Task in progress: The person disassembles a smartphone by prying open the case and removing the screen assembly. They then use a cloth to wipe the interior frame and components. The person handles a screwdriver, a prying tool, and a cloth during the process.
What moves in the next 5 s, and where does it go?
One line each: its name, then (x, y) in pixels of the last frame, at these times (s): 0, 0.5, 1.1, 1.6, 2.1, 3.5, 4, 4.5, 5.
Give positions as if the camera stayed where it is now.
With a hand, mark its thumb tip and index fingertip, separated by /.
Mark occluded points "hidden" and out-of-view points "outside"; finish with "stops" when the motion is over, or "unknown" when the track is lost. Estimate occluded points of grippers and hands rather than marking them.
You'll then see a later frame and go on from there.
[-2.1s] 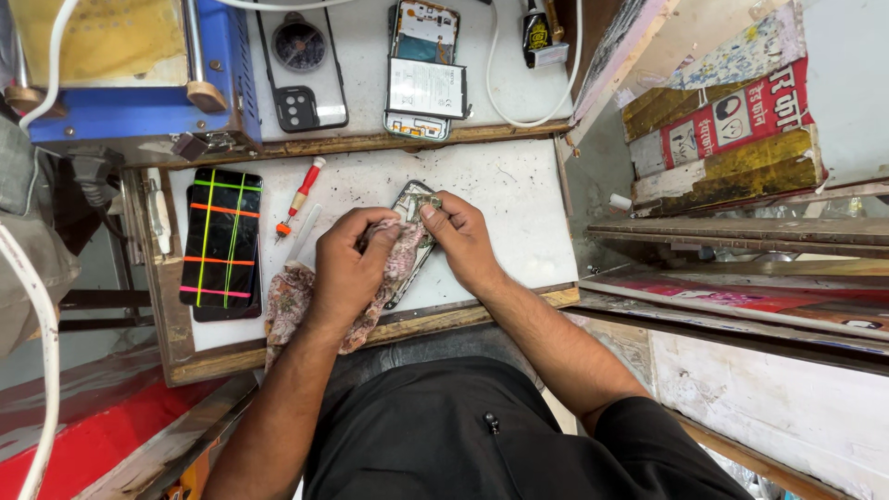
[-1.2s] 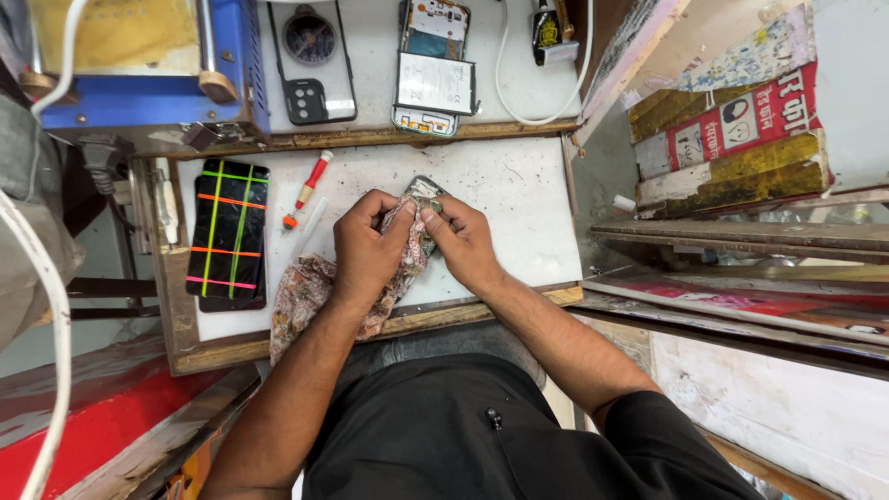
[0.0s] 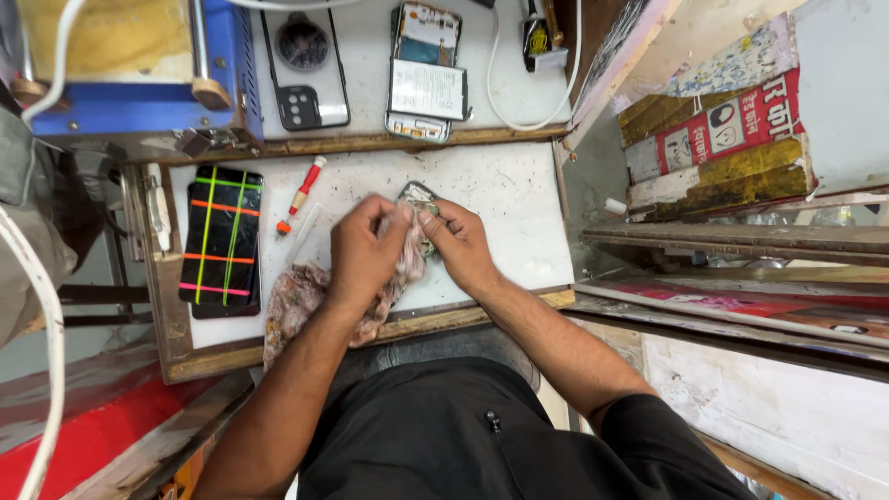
pink floral cloth: (331, 289) (332, 287) (329, 288) (309, 297) (304, 298) (291, 304) (299, 299) (306, 292) (316, 283)
left hand: (408, 213)/(403, 221) (411, 214)/(403, 225) (404, 229)/(399, 231) (418, 235)/(398, 223) (416, 225)/(402, 212) (382, 239)/(371, 242) (398, 235)/(386, 212) (403, 228)/(393, 212) (408, 224)/(397, 208)
right hand: (425, 215)/(422, 228) (427, 211)/(427, 227) (432, 205)/(425, 217) (430, 203)/(419, 214) (426, 203)/(419, 220) (415, 207)/(408, 223) (415, 206)/(407, 220) (421, 202)/(409, 212) (422, 200)/(410, 210)

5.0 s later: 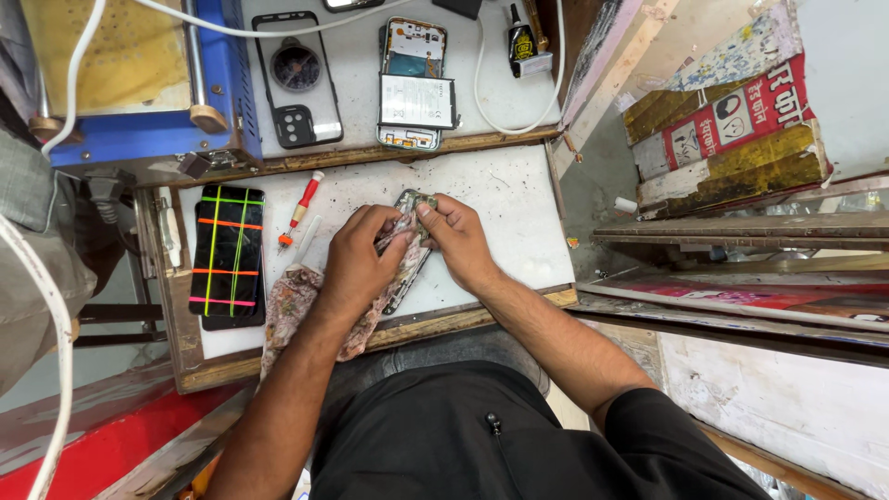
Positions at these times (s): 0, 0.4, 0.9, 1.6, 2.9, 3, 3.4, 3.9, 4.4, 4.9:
pink floral cloth: (322, 294) (323, 295) (320, 294) (327, 292) (337, 289) (339, 289) (348, 281) (347, 282) (333, 277) (335, 271)
left hand: (409, 233)/(398, 217) (412, 233)/(402, 213) (413, 228)/(402, 213) (413, 225)/(405, 208) (385, 202)/(386, 202) (361, 205)/(364, 205) (322, 242)/(310, 206) (348, 264)/(340, 253) (344, 272)/(350, 257) (333, 253)/(325, 244)

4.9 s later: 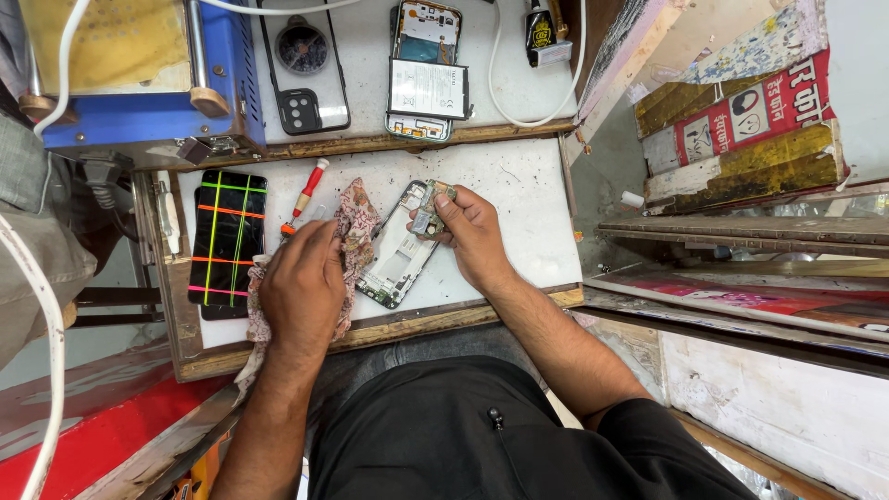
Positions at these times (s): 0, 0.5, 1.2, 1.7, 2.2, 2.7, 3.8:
pink floral cloth: (339, 264) (305, 285) (305, 285) (355, 270) (365, 275) (362, 274) (355, 274)
left hand: (336, 242)/(328, 233) (246, 196)/(240, 209) (389, 229)/(378, 198) (371, 232)/(372, 212) (401, 221)/(400, 210) (406, 216)/(406, 204) (381, 185)/(392, 188)
right hand: (443, 197)/(423, 202) (443, 193)/(420, 200) (436, 197)/(416, 195) (428, 208)/(408, 209) (420, 217)/(407, 219) (424, 214)/(409, 216) (424, 218)/(412, 225)

